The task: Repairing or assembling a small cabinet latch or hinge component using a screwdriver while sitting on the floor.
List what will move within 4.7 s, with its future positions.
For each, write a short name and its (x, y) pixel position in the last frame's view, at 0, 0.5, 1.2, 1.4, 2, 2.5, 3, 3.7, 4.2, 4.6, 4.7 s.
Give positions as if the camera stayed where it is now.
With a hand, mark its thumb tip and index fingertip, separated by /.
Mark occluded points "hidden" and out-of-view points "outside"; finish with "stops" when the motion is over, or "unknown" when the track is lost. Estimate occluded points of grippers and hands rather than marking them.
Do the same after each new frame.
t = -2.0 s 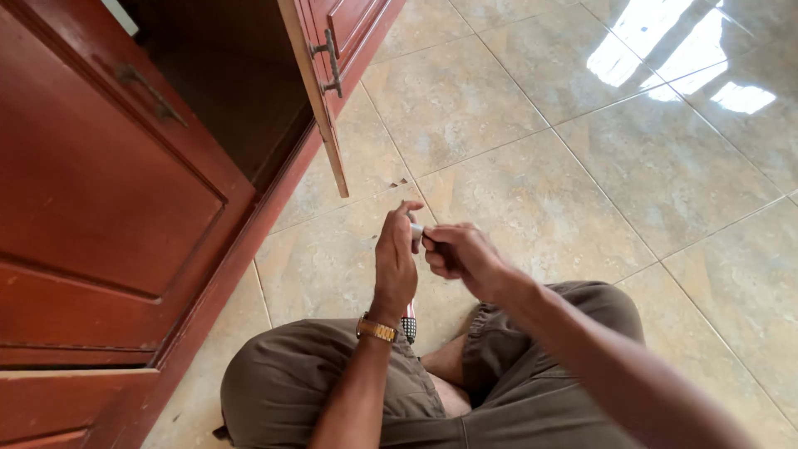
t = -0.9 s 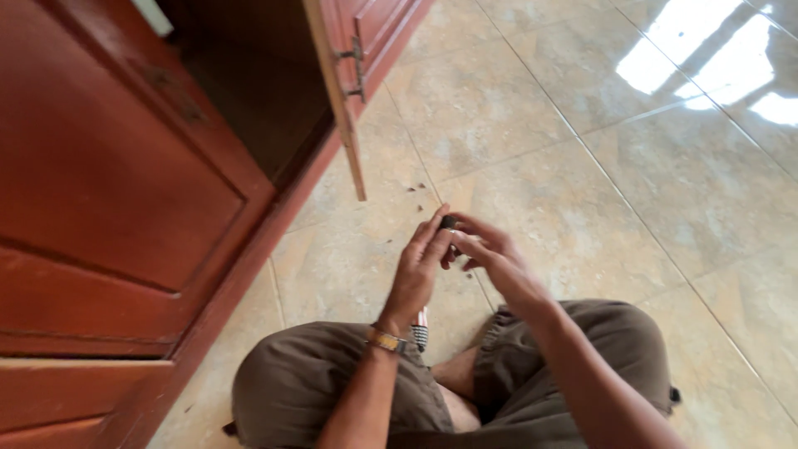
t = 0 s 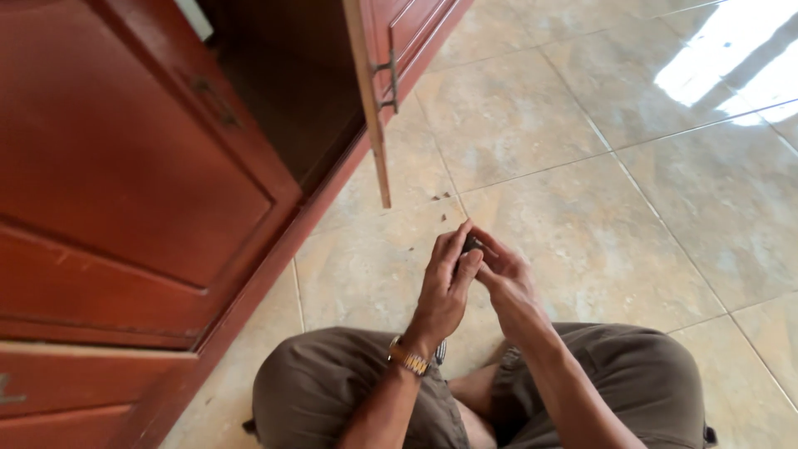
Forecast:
small metal cabinet lock with keys: (471, 246) (444, 227) (417, 220) (416, 228) (427, 257) (446, 272) (471, 277) (453, 285) (440, 282) (439, 262) (435, 253)
left hand: (477, 253)/(472, 222) (441, 224)/(443, 207) (417, 217)/(424, 195) (429, 223)/(424, 205) (420, 251)/(436, 226) (436, 250)/(461, 245) (474, 263)/(486, 244) (438, 254)/(453, 259) (445, 250)/(450, 258) (430, 218)/(435, 236) (425, 213)/(433, 232)
right hand: (466, 257)/(463, 227) (448, 237)/(443, 214) (438, 223)/(429, 230) (435, 240)/(431, 250) (446, 263)/(445, 282) (460, 276)/(460, 298) (482, 273)/(478, 300) (477, 296)/(463, 290) (450, 282)/(438, 303) (444, 267)/(449, 292) (439, 267)/(441, 282)

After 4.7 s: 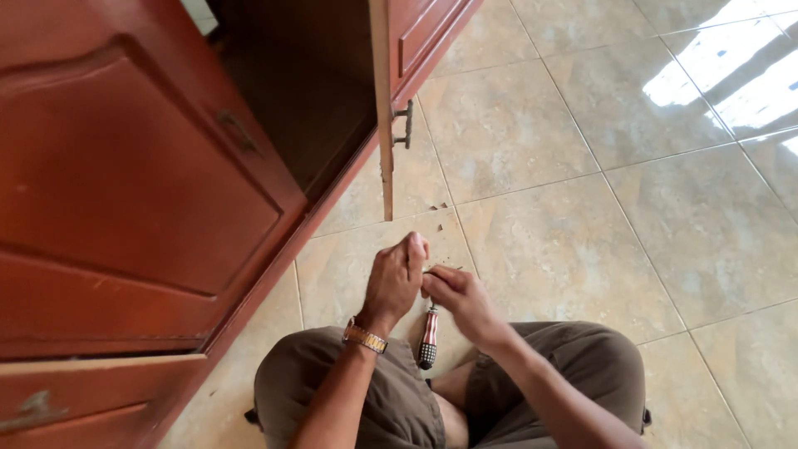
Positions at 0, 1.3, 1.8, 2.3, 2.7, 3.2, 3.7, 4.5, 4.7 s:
small metal cabinet lock with keys: (424, 271) (411, 255) (427, 262) (425, 265) (425, 258) (420, 258) (413, 251) (403, 302) (404, 304)
screwdriver with stars-and-stripes handle: (430, 331) (451, 316) (452, 274) (448, 277) (470, 267) (485, 262) (445, 312) hidden hidden
left hand: (416, 237)/(423, 251) (426, 256)/(420, 239) (436, 273)/(442, 247) (436, 275)/(441, 249) (434, 268)/(437, 245) (430, 270)/(432, 239) (399, 242)/(429, 233) (377, 269)/(410, 295) (377, 267)/(405, 297)
right hand: (427, 282)/(428, 296) (445, 310)/(453, 289) (456, 291)/(444, 255) (451, 299)/(438, 263) (475, 287)/(470, 256) (485, 276)/(485, 248) (448, 303)/(447, 286) (428, 320)/(431, 321) (427, 321)/(427, 326)

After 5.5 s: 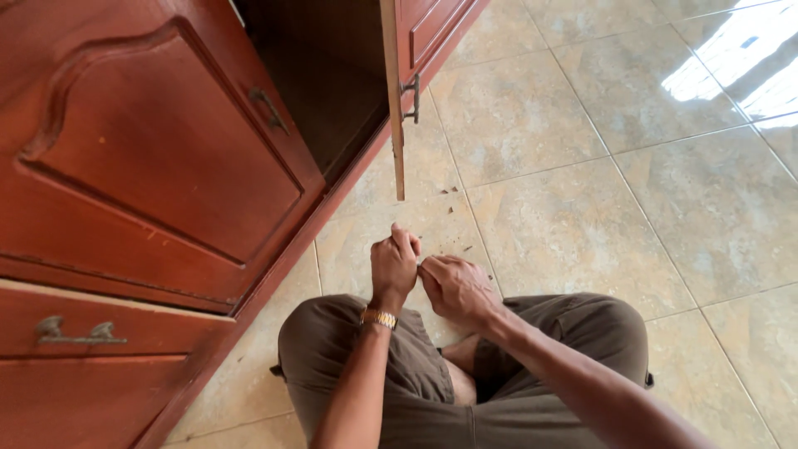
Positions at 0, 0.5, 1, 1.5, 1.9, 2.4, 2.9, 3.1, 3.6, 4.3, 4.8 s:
small metal cabinet lock with keys: (418, 264) (413, 264) (407, 258) (399, 258) (400, 260) (399, 259) (399, 261) (400, 260) (425, 263) (446, 285) (442, 281)
left hand: (399, 224)/(416, 256) (397, 226)/(410, 260) (387, 224)/(405, 253) (381, 227)/(404, 251) (383, 230)/(403, 253) (383, 230)/(409, 246) (382, 235)/(412, 245) (383, 235)/(414, 243) (420, 241)/(434, 242) (450, 265)/(447, 279) (443, 268)/(434, 277)
right hand: (423, 273)/(431, 278) (419, 273)/(424, 276) (417, 260)/(420, 286) (412, 264)/(413, 288) (413, 267)/(412, 287) (412, 262)/(411, 282) (416, 265)/(414, 282) (416, 264)/(415, 282) (438, 269)/(434, 282) (445, 294)/(441, 310) (444, 299)/(441, 297)

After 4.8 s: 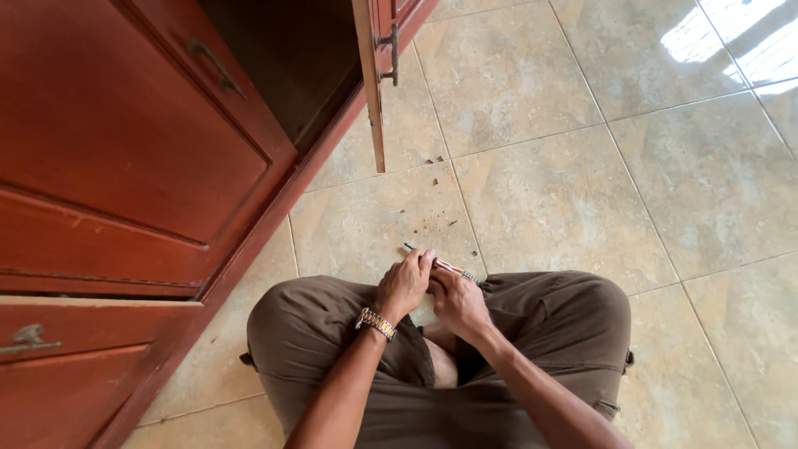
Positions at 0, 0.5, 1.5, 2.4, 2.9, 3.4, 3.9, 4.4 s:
small metal cabinet lock with keys: (430, 266) (426, 262) (416, 259) (410, 259) (408, 261) (411, 256) (422, 252) (427, 250)
left hand: (431, 252)/(422, 260) (430, 249)/(425, 260) (414, 230)/(423, 248) (404, 235)/(425, 248) (396, 229)/(416, 251) (393, 223)/(421, 242) (414, 235)/(435, 236) (420, 239)/(437, 233)
right hand: (432, 284)/(429, 281) (424, 281)/(431, 299) (426, 278)/(427, 279) (425, 264)/(418, 279) (416, 280)/(416, 272) (427, 272)/(429, 268) (434, 260)/(430, 265) (439, 254)/(431, 265)

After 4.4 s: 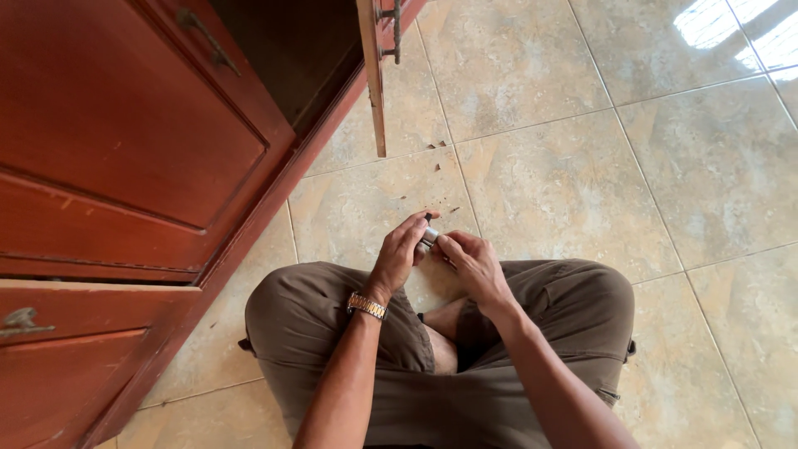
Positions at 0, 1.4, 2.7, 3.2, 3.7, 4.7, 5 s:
small metal cabinet lock with keys: (429, 233) (429, 255) (445, 270) (423, 237) (418, 240) (413, 229) (416, 235)
left hand: (421, 222)/(439, 216) (440, 235)/(440, 242) (456, 243)/(452, 255) (412, 185)/(429, 212) (407, 186)/(423, 207) (451, 251)/(427, 172) (450, 241)/(428, 208)
right hand: (442, 237)/(432, 249) (435, 270)/(427, 277) (454, 278)/(451, 291) (446, 264)/(420, 270) (439, 249)/(424, 266) (440, 249)/(436, 226) (440, 247)/(440, 234)

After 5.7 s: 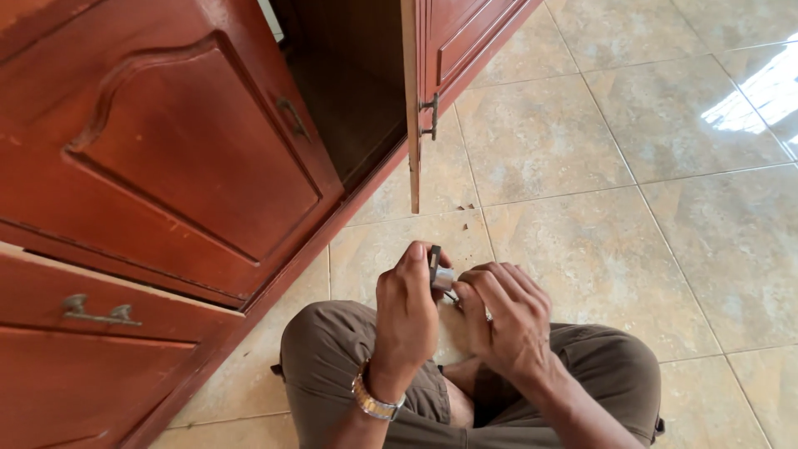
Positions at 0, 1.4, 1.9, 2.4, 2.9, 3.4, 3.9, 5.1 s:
small metal cabinet lock with keys: (440, 272) (426, 284) (436, 258) (420, 243) (419, 251) (423, 258) (424, 257) (434, 266)
screwdriver with stars-and-stripes handle: (470, 297) (470, 297) (470, 297) (457, 296) (462, 270) (472, 284) (469, 284) (481, 289)
left hand: (410, 247)/(445, 271) (384, 254)/(439, 264) (417, 248)/(443, 270) (405, 232)/(419, 247) (409, 238)/(419, 244) (415, 243)/(433, 245) (417, 243)/(433, 244) (434, 254)/(440, 253)
right hand: (464, 282)/(466, 286) (436, 328)/(437, 330) (440, 288)/(445, 268) (468, 320)/(466, 302) (463, 288)/(456, 270) (464, 290)/(457, 271) (462, 291)/(455, 273) (466, 301)/(465, 279)

